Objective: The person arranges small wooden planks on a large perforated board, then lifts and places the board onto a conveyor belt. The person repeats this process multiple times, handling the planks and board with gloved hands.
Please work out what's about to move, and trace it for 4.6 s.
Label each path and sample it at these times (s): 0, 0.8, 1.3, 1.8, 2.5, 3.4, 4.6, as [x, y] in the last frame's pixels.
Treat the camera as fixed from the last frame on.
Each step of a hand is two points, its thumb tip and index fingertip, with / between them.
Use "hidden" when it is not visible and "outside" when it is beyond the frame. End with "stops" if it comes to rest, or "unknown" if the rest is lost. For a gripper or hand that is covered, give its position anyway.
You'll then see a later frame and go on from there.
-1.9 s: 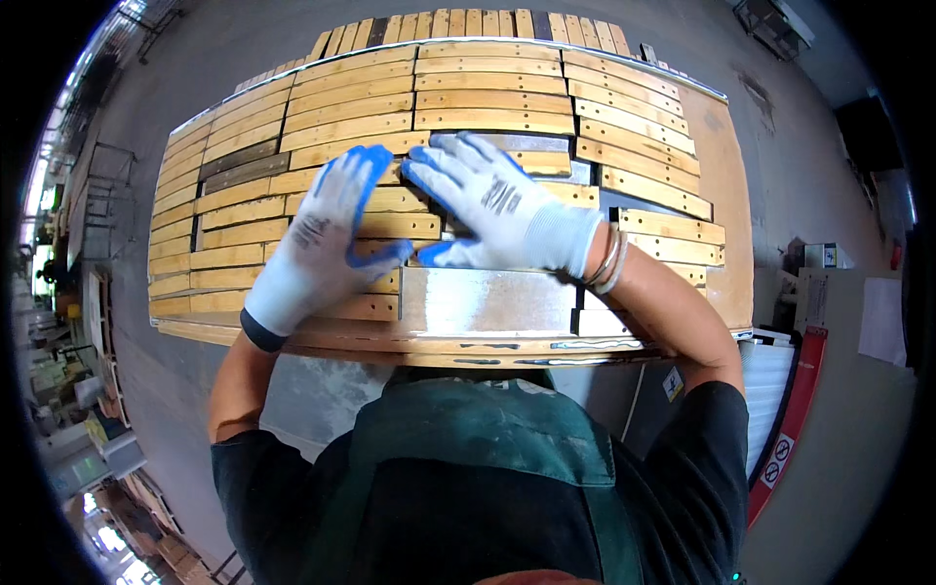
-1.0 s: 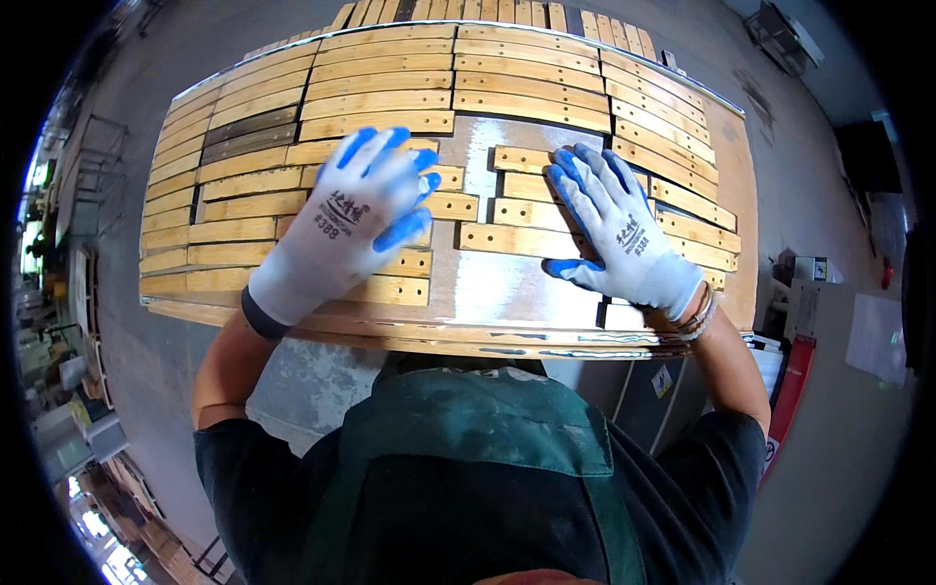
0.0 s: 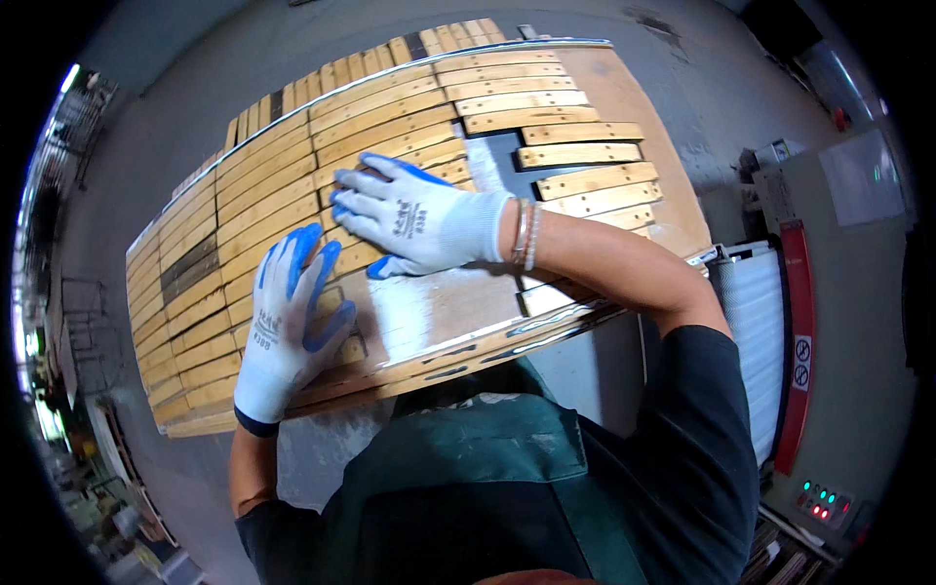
set of four small wooden planks: [402, 197] [436, 201] [422, 210] [406, 212] stops
set of three small wooden planks: [600, 227] [600, 227] [585, 264] [569, 268] [550, 264] [517, 276] [421, 284]
left hand: [352, 308]/[336, 242] [410, 248]/[410, 168] [423, 253]/[414, 169] [423, 249]/[412, 167] [422, 247]/[409, 166] [412, 237]/[406, 169] [262, 328]/[230, 286]
right hand: [377, 268]/[344, 211] [544, 126]/[559, 78] [636, 251]/[622, 205] [617, 249]/[607, 201] [561, 265]/[551, 213] [520, 291]/[501, 257] [613, 149]/[626, 114]

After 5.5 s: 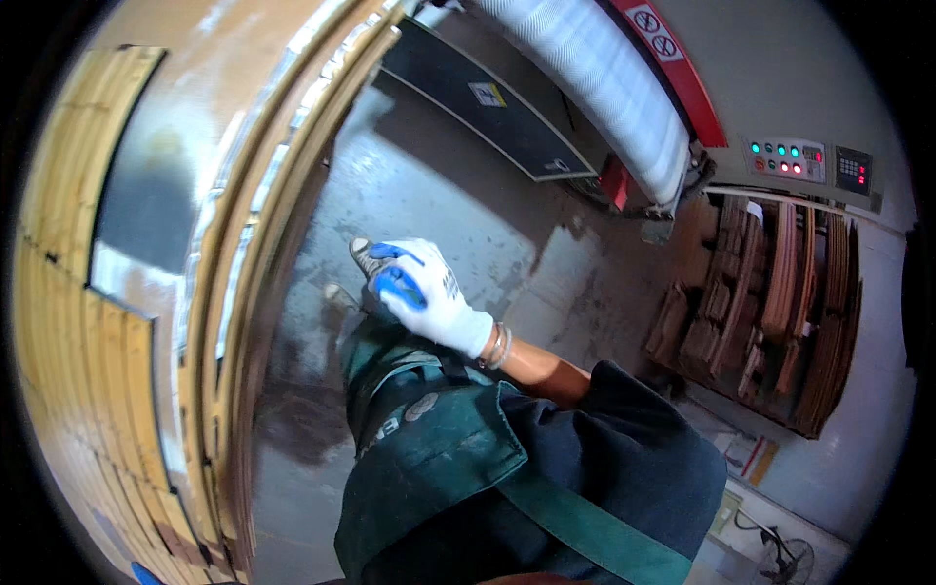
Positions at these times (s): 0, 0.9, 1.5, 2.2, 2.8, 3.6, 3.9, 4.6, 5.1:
stack of small wooden planks: hidden hidden hidden hidden hidden [56, 382] [50, 391] [57, 412] [58, 418]
left hand: outside/[151, 581] [417, 469]/[389, 465] outside outside unknown
right hand: [386, 289]/[383, 262] [396, 282]/[384, 281] outside outside outside unknown

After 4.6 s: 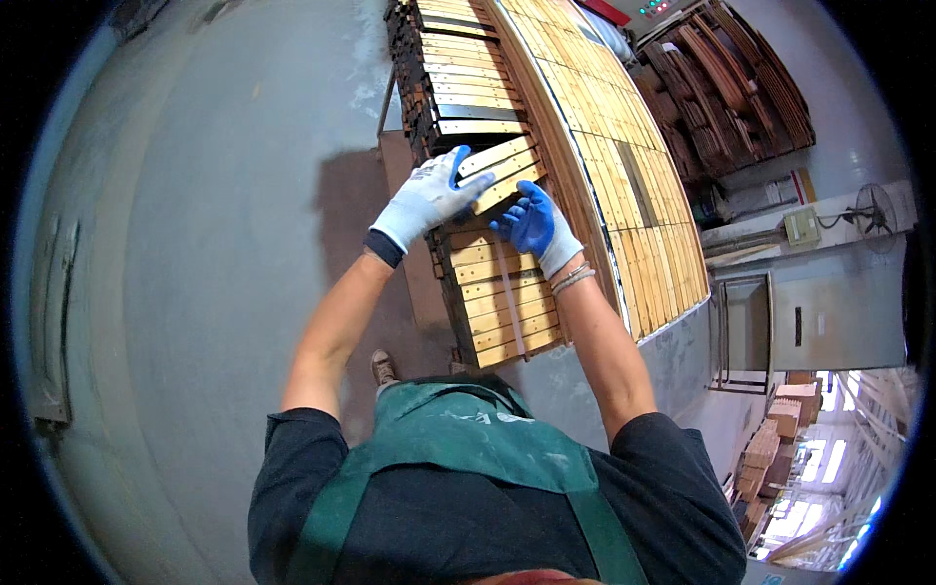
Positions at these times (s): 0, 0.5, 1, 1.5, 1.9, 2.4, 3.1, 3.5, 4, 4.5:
stack of small wooden planks: [494, 174] [489, 188] [470, 205] [455, 237] [596, 311] [721, 329] [688, 226] [648, 163] [576, 98] [535, 79]
left hand: [485, 179]/[457, 150] [465, 185]/[452, 192] [437, 223]/[448, 195] [456, 253]/[443, 236] [578, 361]/[539, 329] [716, 341]/[707, 313] [677, 246]/[681, 233] [644, 181]/[642, 168] [575, 105]/[567, 103] [541, 72]/[537, 71]
right hand: [521, 175]/[505, 184] [498, 190]/[485, 189] [474, 208]/[460, 221] [463, 254]/[459, 247] [624, 354]/[632, 293] [722, 343]/[720, 331] [699, 231]/[689, 226] [660, 164]/[648, 162] [584, 98]/[578, 99] [544, 88]/[541, 88]

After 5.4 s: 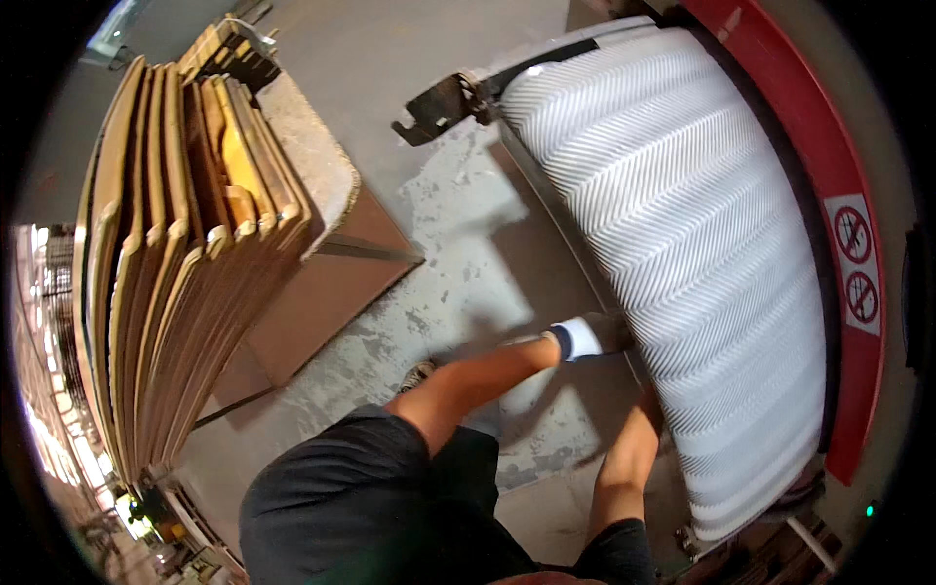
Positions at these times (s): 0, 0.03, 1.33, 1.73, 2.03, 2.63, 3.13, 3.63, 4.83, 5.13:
large board covered with wooden planks: [88, 249] [88, 249] [88, 249] [88, 249] [88, 249] [88, 249] [119, 341] [109, 336] [114, 319] [114, 320]
set of three small wooden planks: hidden hidden [106, 317] [113, 288] [109, 304] hidden hidden hidden hidden hidden
left hand: [622, 348]/[639, 334] [616, 351]/[633, 336] [118, 438]/[93, 398] [108, 385]/[89, 343] [107, 370]/[95, 329] [120, 412]/[98, 373] [97, 391]/[99, 385] [97, 372]/[106, 372] [109, 377]/[107, 363] [105, 364]/[105, 354]
right hand: [631, 364]/[650, 358] [630, 364]/[650, 358] [114, 327]/[96, 293] [113, 288]/[93, 219] [131, 267]/[107, 201] [109, 163]/[105, 104] [243, 132]/[284, 141] [190, 183]/[233, 182] [134, 275]/[163, 232] [150, 266]/[179, 220]

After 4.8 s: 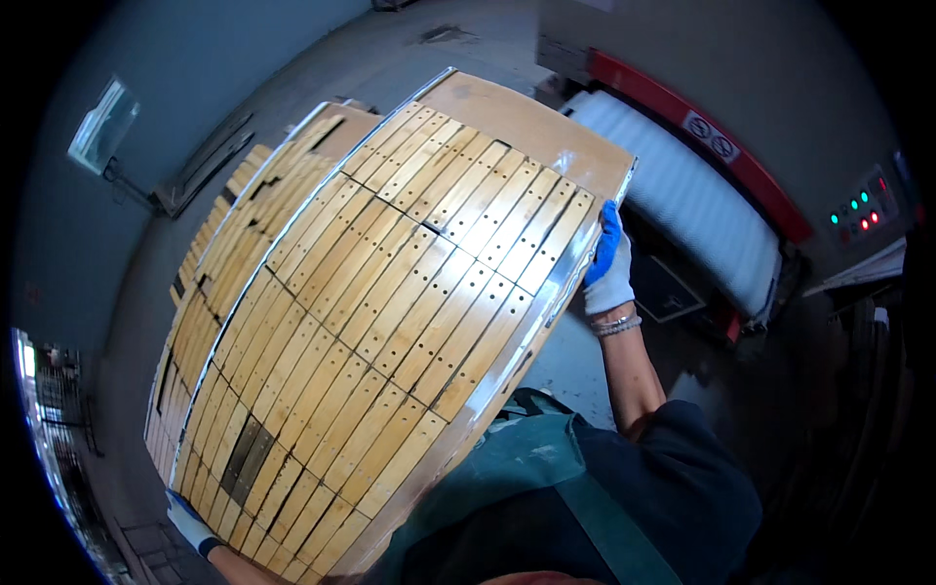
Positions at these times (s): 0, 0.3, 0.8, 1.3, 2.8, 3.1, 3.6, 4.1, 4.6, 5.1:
large board covered with wooden planks: [380, 322] [380, 319] [380, 313] [380, 320] [364, 363] [360, 369] [329, 407] [283, 466] [265, 468] [286, 480]
left hand: [176, 502]/[167, 484] [171, 482]/[163, 471] [162, 478]/[175, 480] [167, 483]/[183, 490] [184, 462]/[205, 454] [187, 456]/[208, 447] [186, 452]/[203, 442] [192, 457]/[213, 450] [215, 496]/[230, 490] [214, 516]/[227, 507]
right hand: [606, 205]/[588, 194] [610, 204]/[590, 192] [605, 205]/[584, 197] [554, 333]/[517, 307] [386, 546]/[376, 524] [353, 567]/[346, 543] [356, 566]/[350, 544] [378, 562]/[371, 535] [404, 550]/[396, 523] [427, 542]/[415, 508]

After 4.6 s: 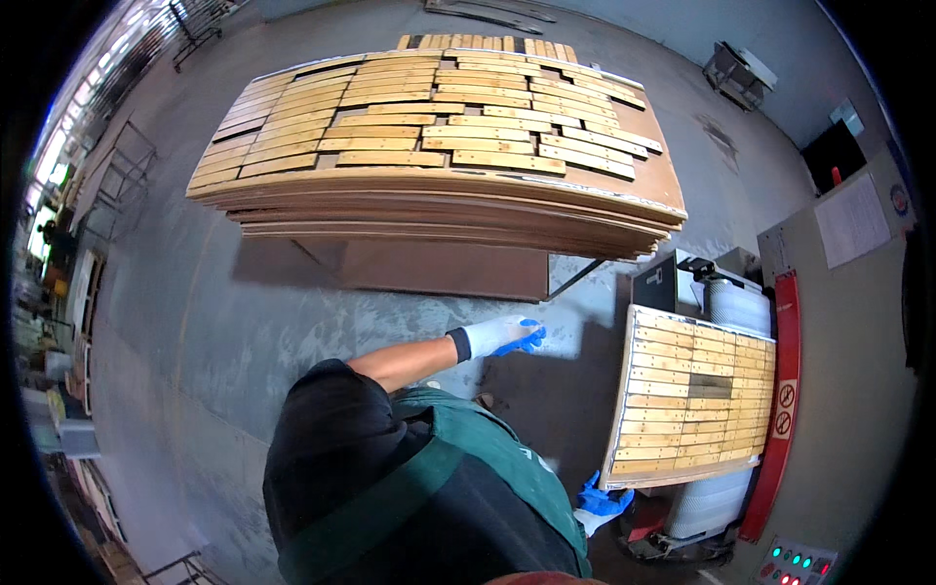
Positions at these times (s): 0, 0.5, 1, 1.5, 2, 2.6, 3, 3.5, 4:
large board covered with wooden planks: [702, 395] [699, 409] [712, 410] [722, 400] stops
large board covered with wooden planks: [431, 117] [431, 117] [431, 117] [431, 117] [431, 117] [371, 108] [409, 130] [402, 121] [384, 108]
left hand: [540, 329]/[542, 339] [485, 326]/[489, 332] [454, 311]/[465, 313] [278, 222]/[282, 199] [223, 125]/[219, 110] [193, 151]/[198, 151] [230, 103]/[229, 116] [232, 95]/[237, 107] [227, 84]/[236, 94]
right hand: [633, 491]/[629, 473] [637, 496]/[628, 474] [660, 501]/[654, 480] [670, 491]/[665, 485] [571, 202]/[587, 181] [610, 212]/[599, 229] [624, 221]/[611, 235] [615, 233]/[611, 227] [605, 235]/[606, 234]

